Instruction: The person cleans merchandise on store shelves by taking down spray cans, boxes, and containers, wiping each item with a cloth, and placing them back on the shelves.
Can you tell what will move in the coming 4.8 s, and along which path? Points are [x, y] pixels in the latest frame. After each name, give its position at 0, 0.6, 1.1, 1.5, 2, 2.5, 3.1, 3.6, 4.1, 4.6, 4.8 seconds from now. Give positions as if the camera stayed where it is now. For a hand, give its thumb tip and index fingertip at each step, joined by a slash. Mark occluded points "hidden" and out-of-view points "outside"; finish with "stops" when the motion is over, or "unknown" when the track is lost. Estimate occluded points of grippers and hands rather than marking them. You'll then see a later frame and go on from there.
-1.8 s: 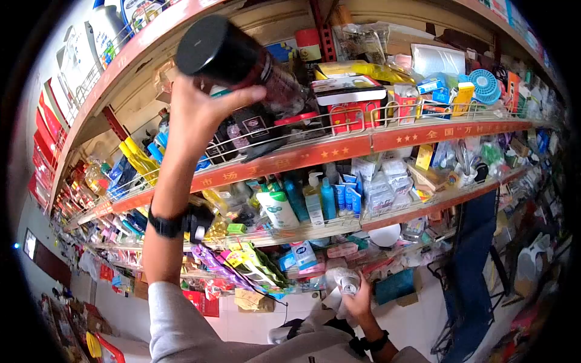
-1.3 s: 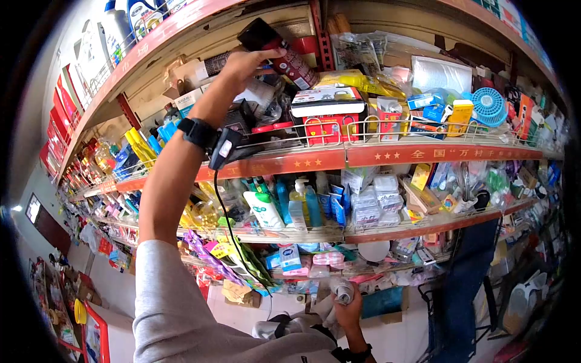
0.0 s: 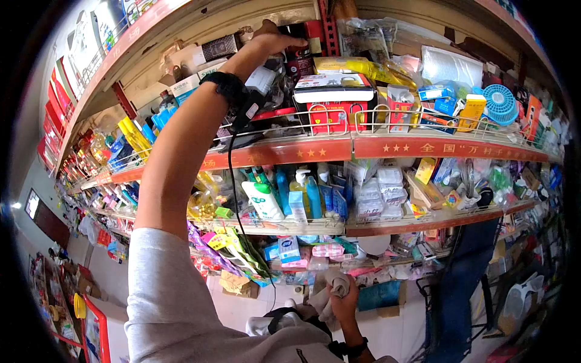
dark red spray can with black cap: [297, 53] [279, 68] hidden hidden hidden hidden hidden hidden hidden hidden hidden
gray cleaning cloth: [334, 288] [299, 287] [222, 304] [193, 291] [213, 299] [255, 288] [299, 293] [315, 285] [337, 285] [326, 303] [321, 308]
left hand: [306, 48]/[288, 38] [235, 212]/[236, 201] [197, 301]/[200, 300] [190, 307]/[193, 305] [198, 295]/[206, 286] [237, 290]/[235, 281] [281, 286]/[282, 282] [302, 263]/[306, 265] [278, 265]/[274, 275] [265, 278]/[269, 274] [267, 274]/[272, 271]
right hand: [327, 286]/[336, 277] [298, 296]/[305, 279] [226, 307]/[224, 299] [197, 298]/[198, 290] [216, 290]/[215, 288] [266, 296]/[273, 286] [317, 308]/[317, 278] [335, 291]/[327, 291] [356, 288]/[352, 281] [343, 307]/[339, 301] [337, 310]/[332, 304]

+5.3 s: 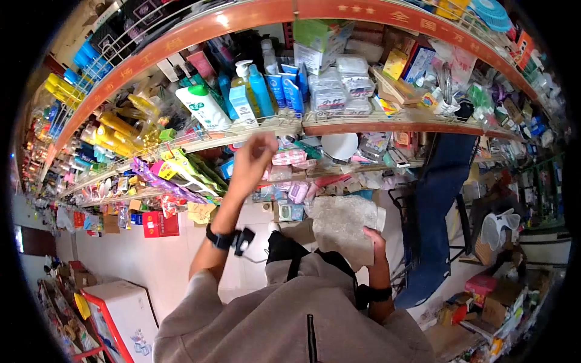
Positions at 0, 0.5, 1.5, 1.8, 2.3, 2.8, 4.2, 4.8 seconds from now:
gray cleaning cloth: [346, 228] [378, 236] [388, 238] [389, 238] [395, 241] [392, 237] [384, 173] [375, 175]
light green and blue box: [320, 34] [330, 29] [366, 32] [404, 63] [412, 82] [411, 88] stops
white mosquito repellent box with blue lettering: [313, 57] [313, 57] [313, 57] [313, 57] [313, 57] [322, 43] hidden hidden
left hand: [273, 150]/[273, 141] [332, 46]/[296, 17] [366, 41]/[333, 25] [396, 76]/[362, 45] [408, 91]/[387, 64] [353, 56]/[316, 24] [373, 182]/[368, 140] [366, 183]/[350, 137]
right hand: [366, 228]/[353, 222] [397, 241]/[388, 232] [408, 244]/[401, 232] [407, 244]/[400, 233] [412, 247]/[405, 237] [409, 242]/[402, 230] [370, 199]/[391, 167] [359, 201]/[377, 170]

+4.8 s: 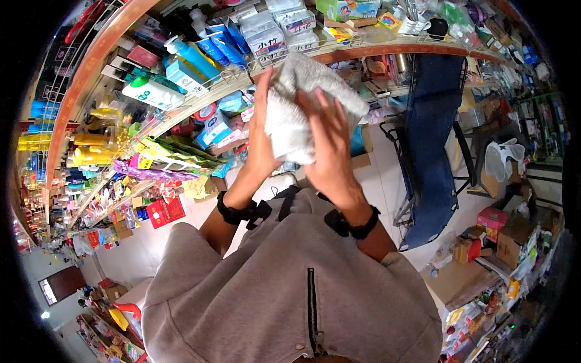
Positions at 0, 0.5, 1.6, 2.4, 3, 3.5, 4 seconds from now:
gray cleaning cloth: [307, 104] [340, 118] [314, 155] [312, 165] [292, 179] [277, 174] [258, 131]
white mosquito repellent box with blue lettering: hidden [295, 115] [316, 100] [309, 112] [299, 126] [326, 136] [317, 137]
left hand: [304, 116]/[268, 72] [283, 140]/[237, 81] [307, 127]/[259, 85] [296, 148]/[256, 98] [278, 160]/[270, 130] [263, 152]/[283, 145] [255, 151]/[253, 124]
right hand: [298, 138]/[304, 98] [340, 120]/[344, 103] [344, 124]/[323, 111] [344, 133]/[321, 122] [342, 165]/[377, 101] [324, 160]/[347, 115] [306, 142]/[333, 114]

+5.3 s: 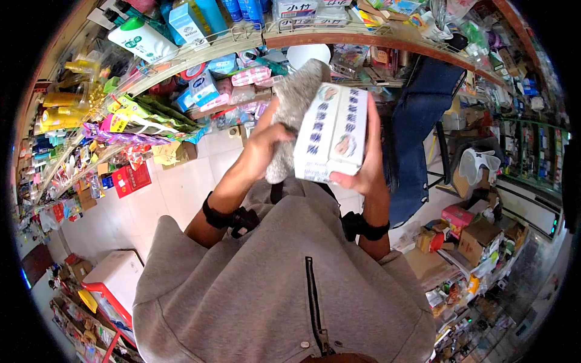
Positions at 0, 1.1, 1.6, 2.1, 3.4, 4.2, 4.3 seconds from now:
gray cleaning cloth: [290, 109] [274, 114] [277, 119] [302, 83] [336, 109] [326, 95] [326, 108]
white mosquito repellent box with blue lettering: [331, 132] [326, 119] [331, 129] [342, 129] [368, 110] [363, 125] [366, 125]
left hand: [287, 136]/[299, 92] [276, 107]/[293, 99] [271, 103]/[280, 90] [305, 129]/[311, 83] [312, 151]/[347, 133] [298, 141]/[332, 109] [298, 152]/[342, 133]
right hand: [331, 176]/[370, 96] [346, 160]/[365, 121] [341, 164]/[367, 128] [328, 138]/[365, 107] [376, 116]/[372, 100] [380, 126]/[371, 105] [378, 128]/[372, 105]

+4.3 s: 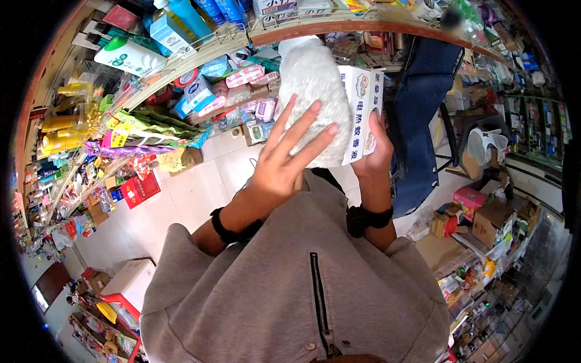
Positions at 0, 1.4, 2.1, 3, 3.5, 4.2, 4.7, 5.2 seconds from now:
gray cleaning cloth: [313, 102] [267, 140] [303, 124] [280, 187] [282, 170] [269, 109] [229, 132] [224, 135]
white mosquito repellent box with blue lettering: [360, 113] [317, 141] [351, 120] [309, 148] [310, 131] [324, 119] [277, 122] outside
left hand: [290, 149]/[332, 126] [267, 137]/[260, 110] [300, 150]/[299, 120] [261, 127]/[295, 122] [283, 131]/[280, 106] [266, 156]/[264, 114] [226, 146]/[222, 106] [210, 148]/[211, 112]
right hand: [373, 116]/[365, 92] [345, 147]/[347, 104] [362, 124]/[375, 103] [339, 140]/[330, 115] [311, 161]/[347, 98] [320, 117]/[346, 91] [262, 108]/[277, 85] [273, 1]/outside

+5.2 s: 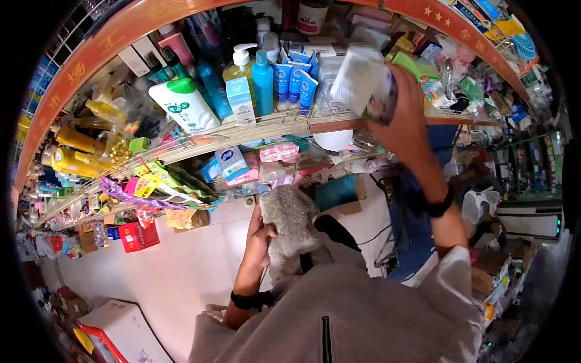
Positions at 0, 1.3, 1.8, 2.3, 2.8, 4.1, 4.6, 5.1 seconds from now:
gray cleaning cloth: [289, 222] [307, 239] [266, 220] [232, 226] [243, 232] [245, 243] [244, 248] [262, 255]
white mosquito repellent box with blue lettering: [365, 84] [373, 40] [373, 40] [373, 40] [373, 40] [373, 40] [373, 40] hidden
small white and green Xiguashuang box: hidden hidden hidden [330, 122] [239, 201] [265, 229] [265, 230] [290, 201]
left hand: [275, 234]/[274, 196] [276, 242]/[280, 228] [251, 249]/[249, 231] [200, 217]/[209, 203] [213, 208]/[223, 191] [228, 227]/[236, 211] [230, 240]/[232, 220] [250, 245]/[257, 229]
right hand: [372, 114]/[389, 63] outside outside [348, 116]/[335, 108] [246, 226]/[259, 200] [259, 239]/[264, 213] [258, 240]/[266, 216] [280, 210]/[301, 185]

